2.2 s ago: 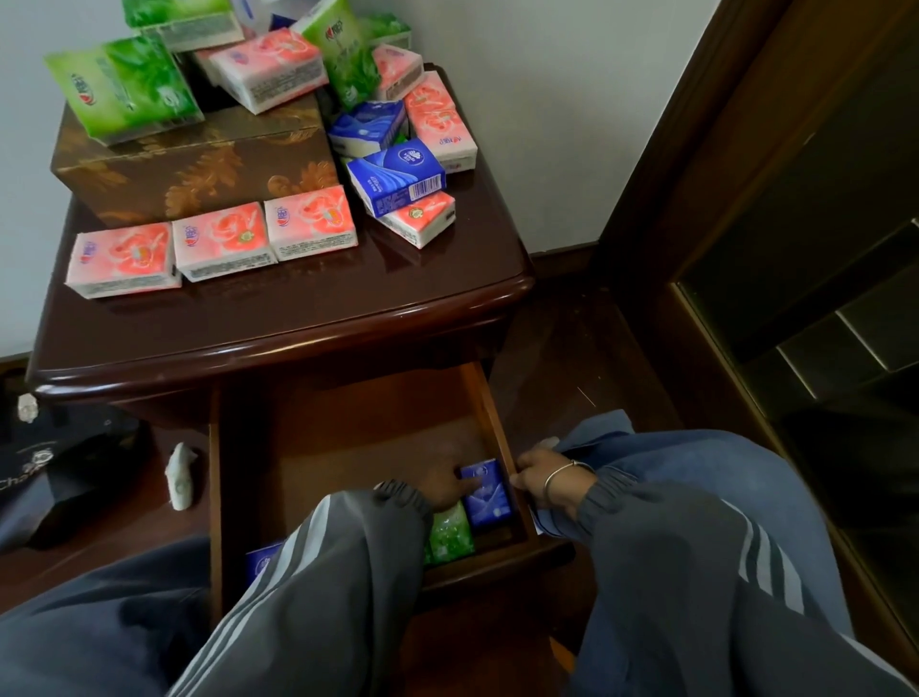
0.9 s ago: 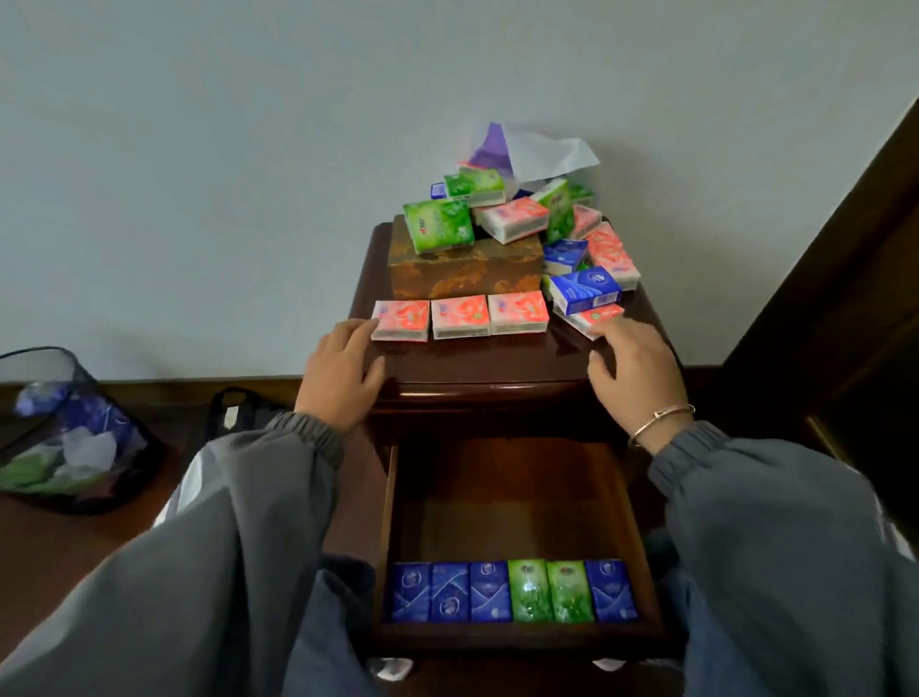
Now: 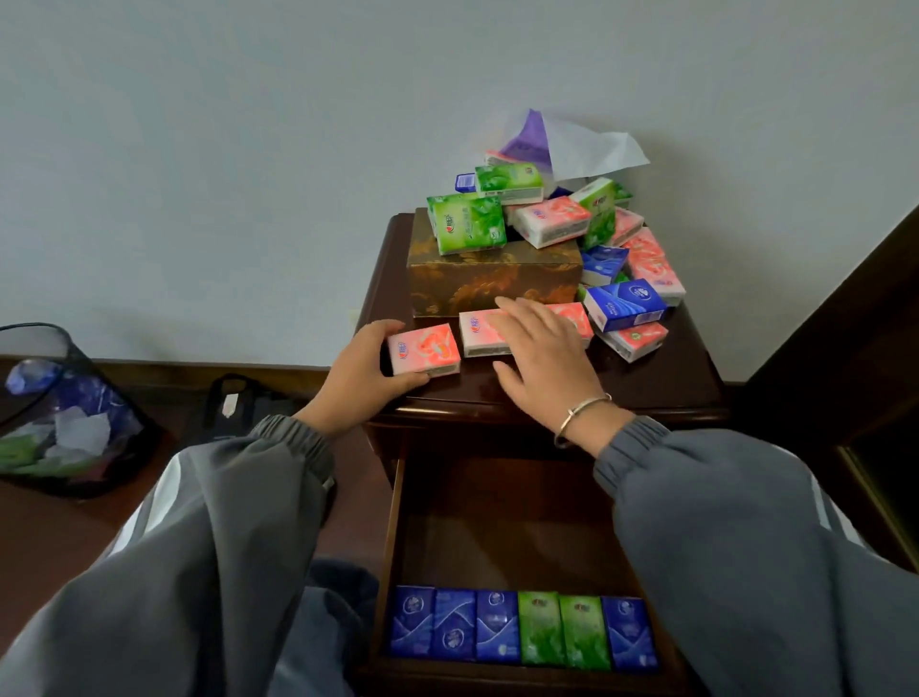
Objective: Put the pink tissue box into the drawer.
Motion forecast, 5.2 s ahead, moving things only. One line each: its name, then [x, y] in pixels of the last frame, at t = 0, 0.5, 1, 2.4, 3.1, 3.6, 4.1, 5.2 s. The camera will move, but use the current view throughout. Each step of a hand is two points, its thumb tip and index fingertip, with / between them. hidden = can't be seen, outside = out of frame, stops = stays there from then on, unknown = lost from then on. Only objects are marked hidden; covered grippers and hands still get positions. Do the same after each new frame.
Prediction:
pink tissue pack: [424, 351] [403, 373] [448, 400] [438, 373] [440, 376] [438, 376] [439, 377] [305, 501]
pink tissue pack: [484, 332] [460, 319] [453, 374] [435, 352] [435, 355] [435, 354] [435, 355] [319, 510]
pink tissue pack: [572, 320] [572, 320] [572, 320] [572, 320] [572, 320] [525, 328] [542, 327] [431, 548]
pink tissue pack: [636, 339] [636, 339] [636, 339] [624, 327] [593, 298] [555, 316] [573, 313] [455, 531]
left hand: [428, 376]/[406, 325] [409, 405]/[392, 352] [448, 364]/[447, 363] [421, 342]/[419, 343] [419, 345]/[420, 341] [420, 346]/[420, 342] [419, 346]/[419, 342] [302, 511]/[291, 505]
right hand: [499, 358]/[490, 313] [441, 345]/[452, 291] [469, 394]/[478, 323] [615, 322]/[648, 305] [581, 328]/[588, 273] [551, 344]/[547, 294] [566, 345]/[569, 289] [438, 558]/[471, 525]

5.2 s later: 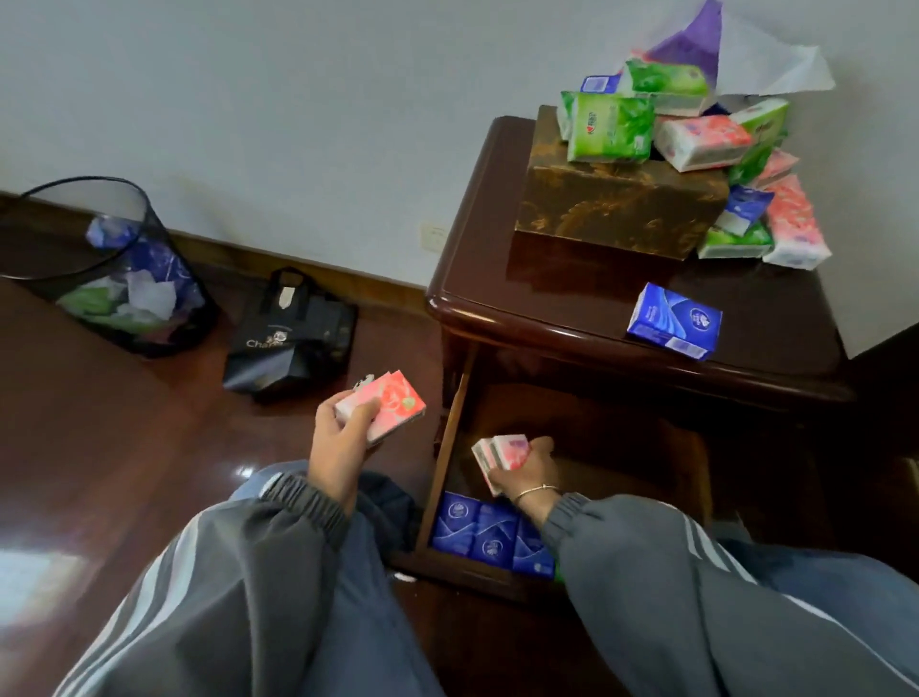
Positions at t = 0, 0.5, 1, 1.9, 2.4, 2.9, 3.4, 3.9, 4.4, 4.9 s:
pink tissue pack: [376, 394] [402, 370] [405, 376] [455, 422] [496, 483] [509, 481] [508, 484] hidden hidden hidden
pink tissue pack: [385, 405] [412, 383] [412, 388] [461, 411] [499, 468] [515, 470] [512, 475] stops
pink tissue pack: [510, 453] [493, 452] [474, 461] [469, 471] stops
left hand: [374, 402]/[361, 395] [403, 373]/[388, 365] [403, 377]/[389, 372] [452, 407]/[447, 407] [494, 453]/[500, 451] [454, 414]/[437, 414] [456, 444]/[458, 446] [456, 451]/[461, 447] [452, 452]/[450, 436] [617, 323]/[607, 258]
right hand: [490, 473]/[525, 450] [465, 449]/[510, 441] [477, 439]/[491, 446] [481, 416]/[473, 422] [497, 472]/[494, 472] [517, 479]/[519, 481] [503, 484]/[516, 488] [510, 473]/[517, 460] [509, 481]/[524, 459] [767, 346]/[797, 302]

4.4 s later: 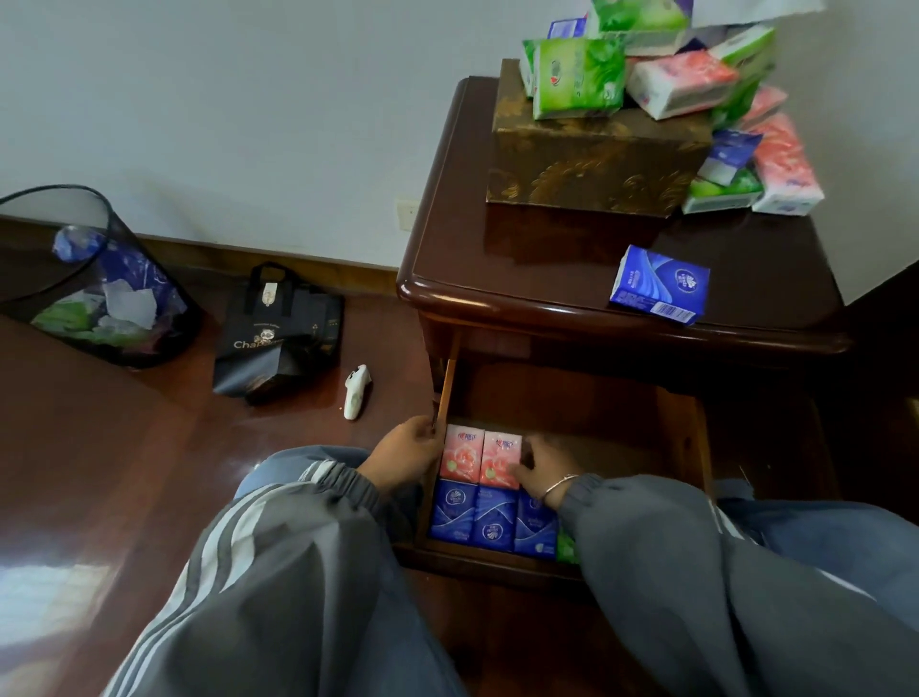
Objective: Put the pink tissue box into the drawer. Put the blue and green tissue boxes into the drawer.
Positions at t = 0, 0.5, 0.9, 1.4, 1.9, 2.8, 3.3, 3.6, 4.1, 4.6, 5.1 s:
blue tissue pack: [661, 285] [661, 285] [653, 275] [581, 250] [572, 232] [622, 285] [565, 273] [499, 233] [463, 205] [449, 208] [452, 203]
blue tissue pack: [728, 155] [728, 155] [728, 155] [717, 151] [736, 165] [643, 327] [591, 323] [519, 272] [486, 239] [474, 240] [477, 235]
green tissue pack: [579, 78] [579, 78] [579, 78] [579, 78] [579, 78] [579, 78] [579, 78] [579, 78] [560, 89] [633, 14] [626, 22]
green tissue pack: [640, 20] [640, 20] [640, 20] [640, 20] [640, 20] [640, 20] [640, 20] [640, 20] [640, 20] [598, 35] [598, 39]
left hand: [442, 439]/[440, 422] [594, 293]/[578, 225] [652, 294]/[647, 231] [586, 269]/[559, 219] [599, 240]/[552, 213] [637, 287]/[660, 304] [608, 293]/[606, 274] [534, 239]/[528, 225] [490, 203]/[478, 199] [472, 202]/[468, 197] [474, 195]/[469, 193]
right hand: [504, 462]/[518, 438] [755, 303]/[785, 253] [760, 317]/[761, 295] [708, 169]/[720, 145] [773, 183]/[765, 178] [661, 342]/[660, 326] [615, 281]/[597, 234] [601, 138]/[593, 109] [551, 113]/[554, 29] [616, 52]/outside [616, 67]/outside

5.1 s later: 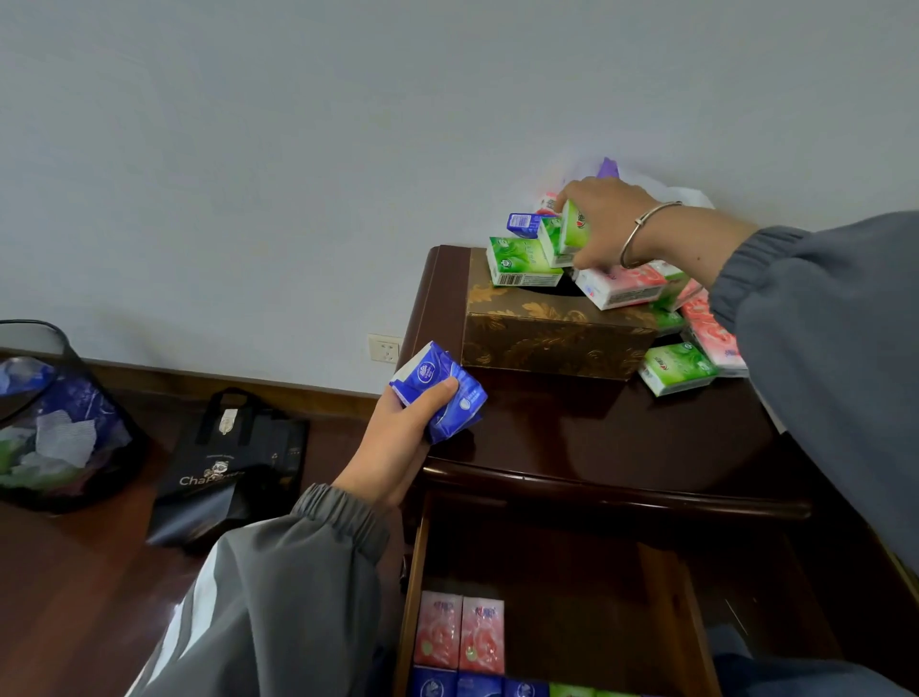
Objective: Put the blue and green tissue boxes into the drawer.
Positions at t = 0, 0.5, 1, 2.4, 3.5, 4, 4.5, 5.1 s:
blue tissue pack: [431, 379] [458, 492] [551, 626] [524, 642] stops
blue tissue pack: [455, 410] [481, 532] [557, 657] hidden hidden hidden hidden hidden
green tissue pack: [574, 228] [751, 356] [668, 626] [643, 626] [610, 614] [594, 632] [572, 639] [569, 639]
green tissue pack: [553, 240] [697, 338] [645, 630] [621, 622] [583, 652] [591, 667] hidden hidden
left hand: [453, 379]/[446, 365] [492, 512]/[482, 453] [569, 643]/[538, 594] [598, 571]/[588, 582] [570, 659]/[575, 627] [403, 631]/[375, 607] [411, 616]/[413, 604] [415, 620]/[413, 607]
right hand: [570, 263]/[557, 207] [687, 399]/[714, 296] [655, 659]/[657, 606] [628, 654]/[637, 600] [627, 616]/[627, 613] [599, 621]/[606, 611] [572, 626]/[577, 610] [556, 672]/[585, 586]

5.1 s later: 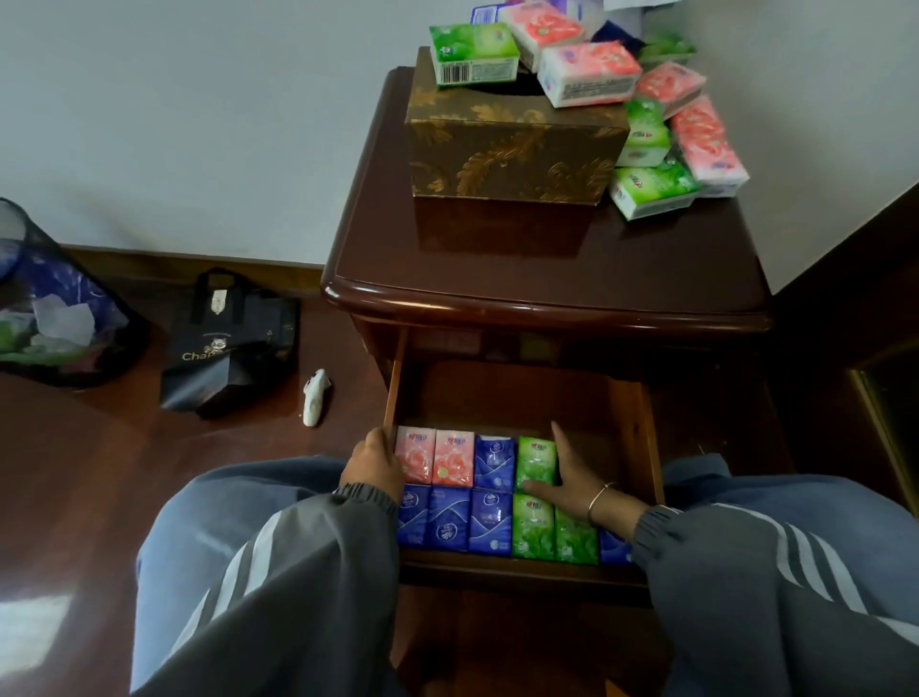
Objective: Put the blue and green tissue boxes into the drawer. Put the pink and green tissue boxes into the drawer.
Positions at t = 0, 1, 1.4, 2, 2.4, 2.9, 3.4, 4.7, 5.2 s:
pink tissue pack: [589, 73] [589, 73] [613, 72] [557, 52] [563, 57] [630, 114] [532, 235] [503, 235] [462, 453]
pink tissue pack: [541, 29] [541, 29] [541, 29] [558, 7] [560, 21] [609, 95] [517, 235] [477, 248] [430, 452]
green tissue pack: [645, 132] [645, 132] [645, 132] [645, 132] [645, 132] [645, 132] [638, 124] [740, 225] [593, 470]
green tissue pack: [653, 190] [653, 190] [653, 190] [653, 190] [653, 190] [653, 190] [653, 190] [705, 217] [558, 478]
left hand: [390, 445]/[390, 438] [513, 163]/[505, 88] [628, 91]/[610, 35] [584, 6]/outside [573, 72]/outside [643, 153]/[619, 38] [538, 255]/[505, 196] [514, 268]/[470, 207] [477, 480]/[448, 441]
right hand: [518, 483]/[552, 419] [640, 241]/[716, 174] [627, 214]/[673, 156] [625, 214]/[667, 177] [626, 215]/[666, 180] [627, 214]/[672, 176] [620, 132]/[675, 95] [687, 259]/[748, 213] [563, 520]/[582, 457]

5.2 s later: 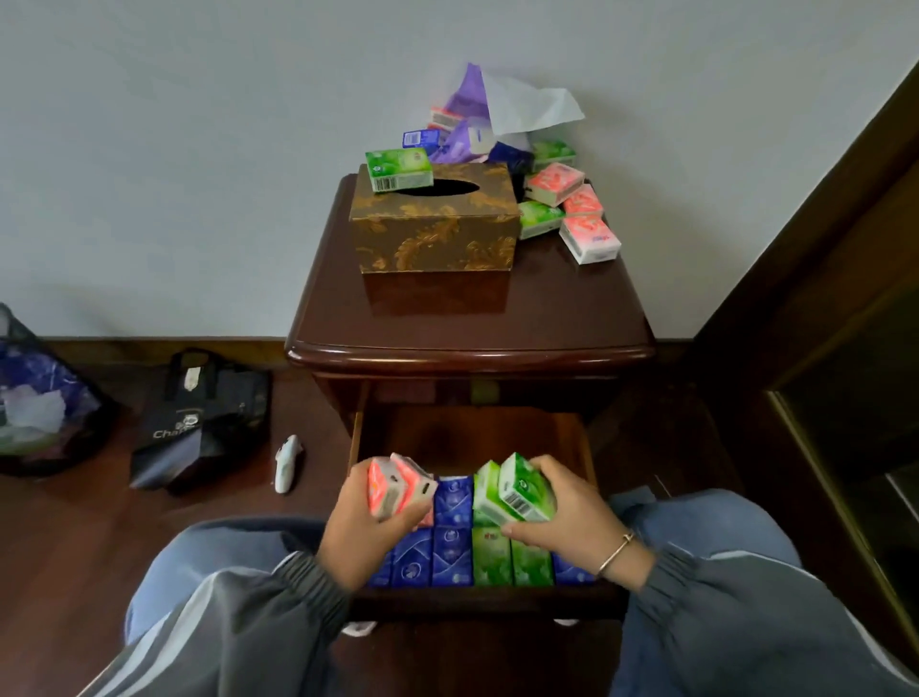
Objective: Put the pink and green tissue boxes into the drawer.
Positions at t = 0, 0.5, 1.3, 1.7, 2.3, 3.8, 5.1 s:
pink tissue pack: [414, 486] [427, 458] [434, 489] [413, 450] [415, 447] [402, 468] [421, 462]
pink tissue pack: [385, 487] [424, 514] [422, 512] [421, 514] [426, 507] [423, 512] [407, 502]
green tissue pack: [526, 487] [481, 467] [495, 413] [469, 445] [468, 422] [458, 451] [529, 478]
green tissue pack: [492, 494] [444, 473] [447, 462] [432, 470] [444, 462] [433, 464] hidden
left hand: [426, 506]/[399, 474] [433, 459]/[462, 467] [426, 465]/[459, 468] [431, 474]/[460, 469] [432, 462]/[457, 461] [437, 471]/[463, 468] [413, 446]/[433, 456]
right hand: [500, 532]/[516, 477] [456, 505]/[463, 444] [458, 448]/[465, 408] [440, 490]/[454, 418] [454, 430]/[468, 371] [440, 475]/[448, 399] [523, 500]/[551, 477]

